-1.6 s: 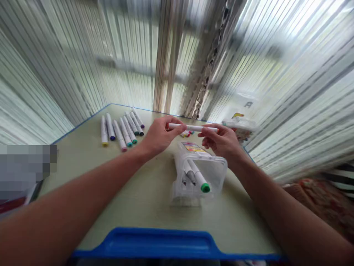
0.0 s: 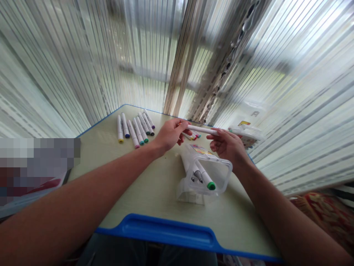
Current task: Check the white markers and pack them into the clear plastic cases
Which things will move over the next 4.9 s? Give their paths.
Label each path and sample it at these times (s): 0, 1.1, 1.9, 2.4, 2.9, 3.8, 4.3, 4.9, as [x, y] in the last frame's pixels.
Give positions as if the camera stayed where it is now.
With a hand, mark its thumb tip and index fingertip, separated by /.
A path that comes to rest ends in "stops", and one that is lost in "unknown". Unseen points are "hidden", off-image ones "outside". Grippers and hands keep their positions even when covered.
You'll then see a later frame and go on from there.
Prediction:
left hand: [189, 124]/[192, 127] [195, 127]/[193, 129] [185, 123]/[191, 126] [192, 129]/[191, 134] [191, 127]/[192, 131] [195, 132]/[192, 133] [192, 126]/[191, 127] [191, 128]/[191, 130]

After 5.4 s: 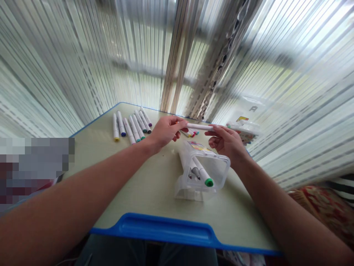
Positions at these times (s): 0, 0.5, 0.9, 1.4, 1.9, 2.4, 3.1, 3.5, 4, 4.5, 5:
left hand: [189, 124]/[190, 126] [182, 119]/[188, 122] [188, 122]/[188, 127] [194, 127]/[191, 128] [184, 119]/[189, 124] [188, 120]/[188, 126] [186, 120]/[188, 125] [181, 117]/[187, 122] [190, 127]/[190, 127] [188, 123]/[189, 126] [183, 121]/[187, 125]

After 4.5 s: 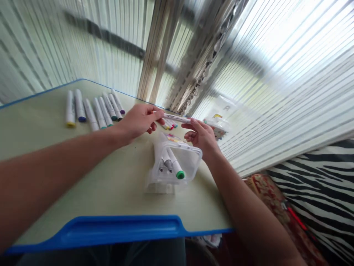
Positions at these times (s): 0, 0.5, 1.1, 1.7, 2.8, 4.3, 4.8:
left hand: [165, 114]/[167, 118] [160, 112]/[165, 117] [162, 114]/[166, 118] [154, 107]/[161, 113] [157, 107]/[163, 112] [165, 115]/[165, 118] [164, 116]/[166, 117]

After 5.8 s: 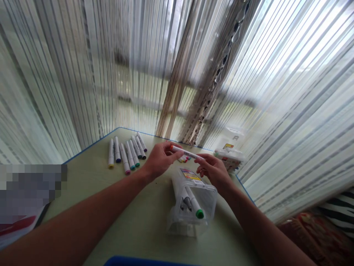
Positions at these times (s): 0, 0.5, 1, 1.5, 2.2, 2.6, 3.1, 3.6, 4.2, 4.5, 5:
white marker with orange ends: [186, 153] [190, 157] [193, 163] [193, 163] [192, 160] [187, 153] [197, 157] [195, 161] [197, 156] [191, 158] [191, 156]
left hand: [186, 153]/[183, 150] [193, 161]/[191, 155] [197, 170]/[198, 162] [198, 171]/[199, 162] [196, 164]/[196, 158] [181, 147]/[179, 149] [188, 161]/[187, 157] [187, 164]/[188, 158] [189, 160]/[186, 157] [196, 162]/[190, 156] [192, 160]/[188, 155]
right hand: [197, 159]/[195, 157] [191, 167]/[191, 163] [193, 165]/[191, 160] [192, 165]/[192, 160] [192, 165]/[192, 161] [195, 162]/[194, 159] [199, 163]/[202, 157] [194, 170]/[197, 162] [201, 160]/[203, 155] [198, 170]/[198, 163] [198, 167]/[199, 161]

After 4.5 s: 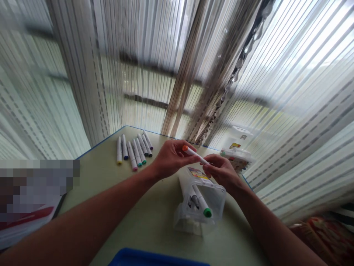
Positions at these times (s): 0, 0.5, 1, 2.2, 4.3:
white marker with orange ends: [197, 157] [197, 155] [198, 160] [204, 156] [257, 254]
left hand: [204, 161]/[197, 154] [199, 158]/[195, 153] [190, 162]/[190, 157] [194, 154]/[194, 158] [193, 158]/[194, 162]
right hand: [204, 168]/[204, 162] [205, 166]/[206, 160] [206, 170]/[206, 160] [210, 157]/[209, 154] outside

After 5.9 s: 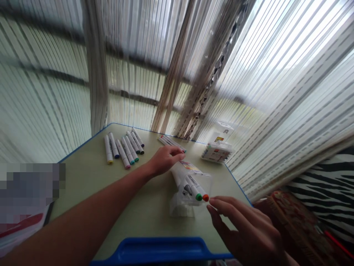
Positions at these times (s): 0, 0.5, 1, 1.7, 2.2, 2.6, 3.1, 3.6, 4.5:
left hand: [184, 156]/[185, 159] [184, 157]/[185, 159] [184, 157]/[185, 159] [182, 154]/[182, 158] [179, 155]/[177, 159] [179, 155]/[175, 160] [178, 155]/[176, 159] [172, 155]/[173, 156] [171, 154]/[176, 151]
right hand: [218, 212]/[210, 209] [210, 205]/[202, 195] [213, 205]/[205, 198] [218, 138]/[214, 143] [200, 147]/[196, 149] [197, 150]/[193, 152] [196, 151]/[193, 153] [193, 154]/[191, 157] [190, 157]/[188, 158]

